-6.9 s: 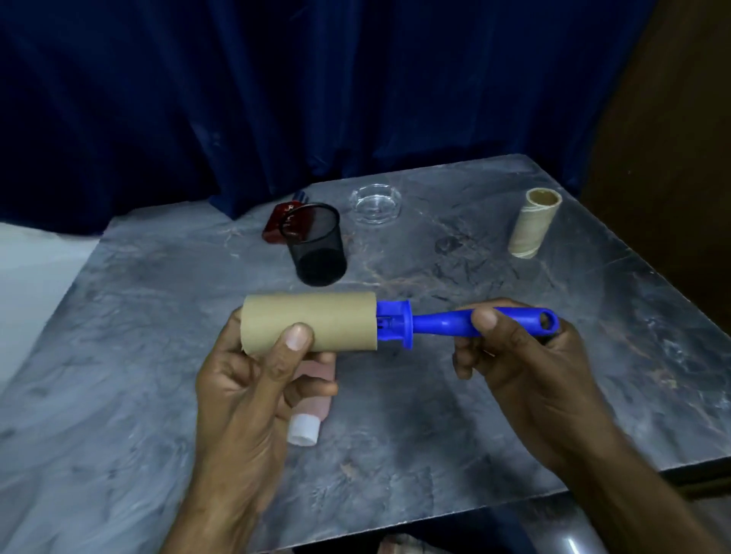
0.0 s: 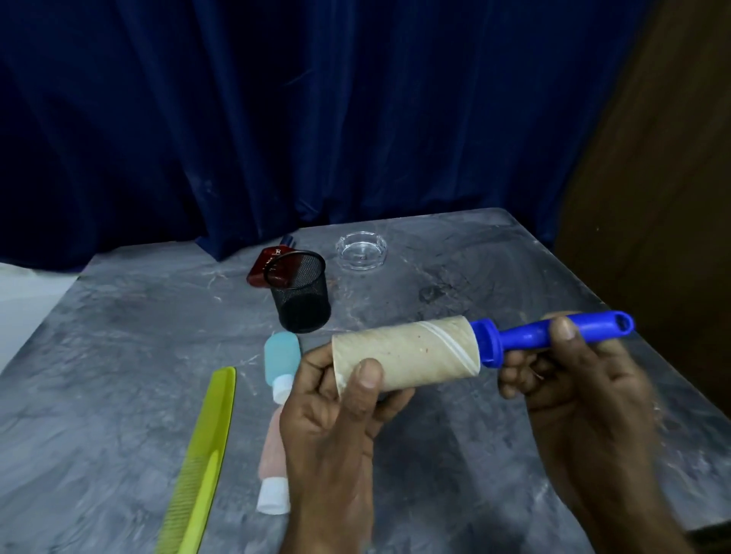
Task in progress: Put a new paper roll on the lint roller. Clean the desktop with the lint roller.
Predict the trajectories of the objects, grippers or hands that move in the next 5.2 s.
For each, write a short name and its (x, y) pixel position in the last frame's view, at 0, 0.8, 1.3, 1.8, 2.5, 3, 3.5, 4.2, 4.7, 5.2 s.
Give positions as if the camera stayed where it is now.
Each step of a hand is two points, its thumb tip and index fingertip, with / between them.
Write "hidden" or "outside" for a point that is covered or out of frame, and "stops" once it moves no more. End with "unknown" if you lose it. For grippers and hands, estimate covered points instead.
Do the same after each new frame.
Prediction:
blue lint roller handle: hidden hidden (462, 342) hidden hidden hidden (585, 341) (479, 305) hidden hidden

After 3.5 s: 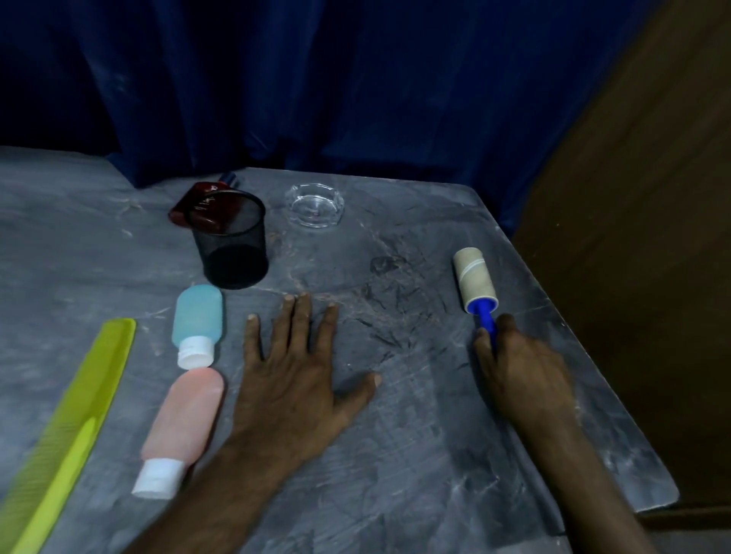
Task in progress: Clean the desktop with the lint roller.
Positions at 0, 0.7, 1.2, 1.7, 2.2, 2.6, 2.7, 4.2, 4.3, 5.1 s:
blue lint roller handle: (528, 336) (431, 285) hidden hidden hidden hidden hidden hidden hidden hidden
left hand: (378, 371)/(333, 299) (375, 377)/(329, 297) (375, 373)/(330, 296) (374, 372)/(331, 305) (377, 371)/(334, 295) (375, 376)/(331, 298) (374, 378)/(326, 300) (372, 377)/(322, 314) (372, 377)/(323, 313) (371, 377)/(321, 319)
right hand: (477, 329)/(491, 332) (368, 331)/(384, 321) (431, 317)/(447, 322) (532, 329)/(546, 337) (494, 324)/(506, 336) (386, 317)/(402, 312) (367, 319)/(382, 311) (497, 315)/(505, 322) (470, 310)/(480, 312) (401, 302)/(414, 299)

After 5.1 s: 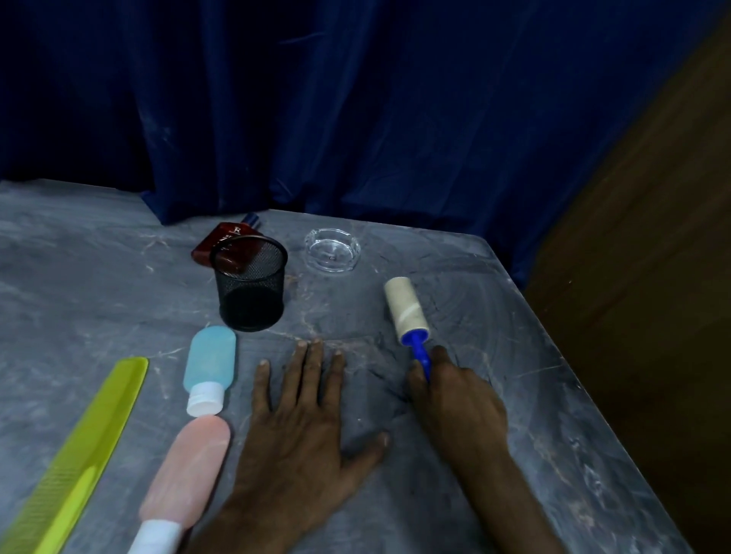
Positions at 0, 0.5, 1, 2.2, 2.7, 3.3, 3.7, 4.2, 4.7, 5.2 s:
left hand: (381, 435)/(332, 367) (380, 431)/(332, 365) (390, 436)/(342, 346) (387, 438)/(342, 344) (384, 437)/(339, 362) (383, 442)/(338, 358) (381, 434)/(340, 351) (378, 433)/(336, 361) stops
right hand: (416, 356)/(428, 353) (562, 391)/(579, 411) (484, 369)/(498, 378) (496, 367)/(503, 376) (537, 383)/(556, 396) (366, 365)/(385, 340) (423, 354)/(438, 350) (546, 378)/(566, 400) (505, 367)/(518, 376) (378, 358)/(396, 345)

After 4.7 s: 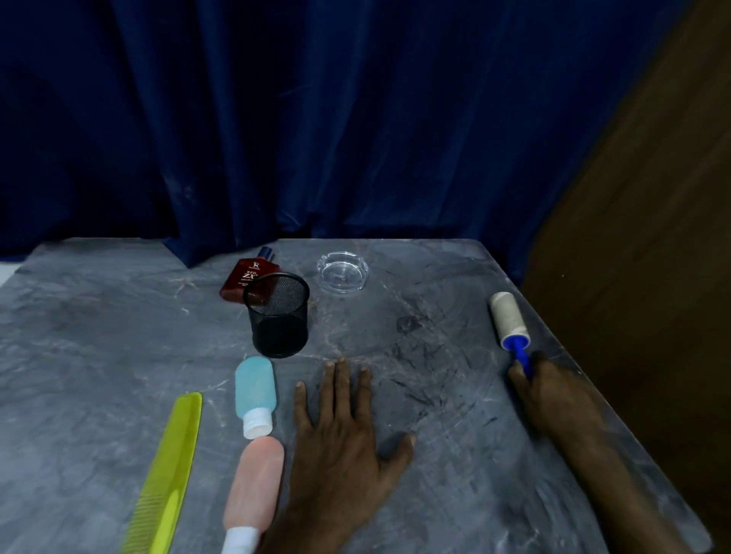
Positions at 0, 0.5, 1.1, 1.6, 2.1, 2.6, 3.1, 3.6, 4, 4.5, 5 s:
left hand: (407, 440)/(360, 382) (408, 442)/(361, 377) (405, 438)/(359, 378) (404, 442)/(359, 377) (405, 444)/(360, 379) (403, 448)/(359, 385) (405, 443)/(359, 382) (408, 444)/(361, 388) (409, 446)/(362, 388) (413, 365)/(363, 314) (370, 264)/(328, 278)
right hand: (511, 364)/(523, 370) (398, 369)/(412, 355) (463, 352)/(476, 361) (544, 363)/(558, 375) (446, 351)/(457, 348) (372, 370)/(387, 361) (475, 351)/(488, 360) (491, 350)/(506, 366) (515, 326)/(544, 351) (447, 296)/(453, 310) (360, 263)/(374, 264)

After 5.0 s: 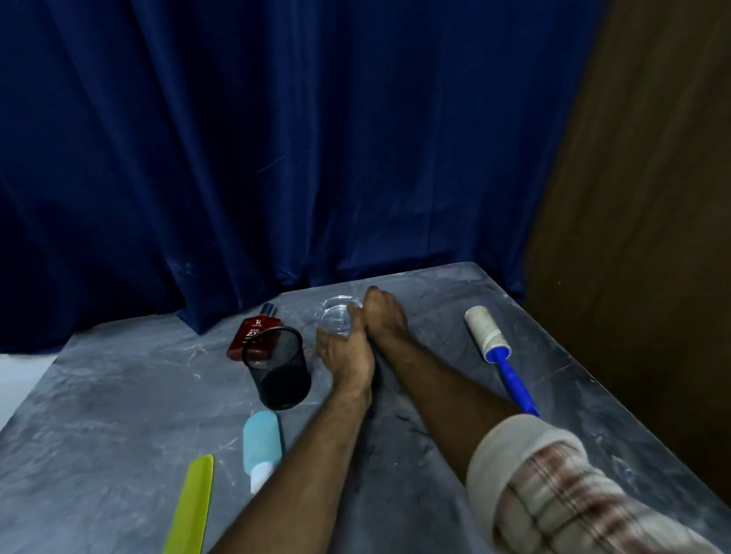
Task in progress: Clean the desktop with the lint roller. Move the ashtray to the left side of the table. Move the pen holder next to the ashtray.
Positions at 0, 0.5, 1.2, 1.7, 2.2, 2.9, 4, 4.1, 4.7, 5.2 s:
left hand: (357, 305)/(324, 322) (355, 311)/(339, 311) (336, 278)/(294, 252) (132, 328)/(119, 315) (50, 445)/(37, 432) (43, 467)/(39, 449) (134, 404)/(122, 366) (197, 387)/(175, 346) (273, 385)/(254, 353) (75, 470)/(27, 424)
right hand: (352, 303)/(367, 302) (368, 301)/(380, 300) (351, 240)/(357, 247) (208, 292)/(223, 295) (116, 419)/(141, 414) (120, 436)/(133, 428) (198, 378)/(192, 381) (259, 351)/(254, 349) (291, 373)/(293, 343) (116, 447)/(126, 394)

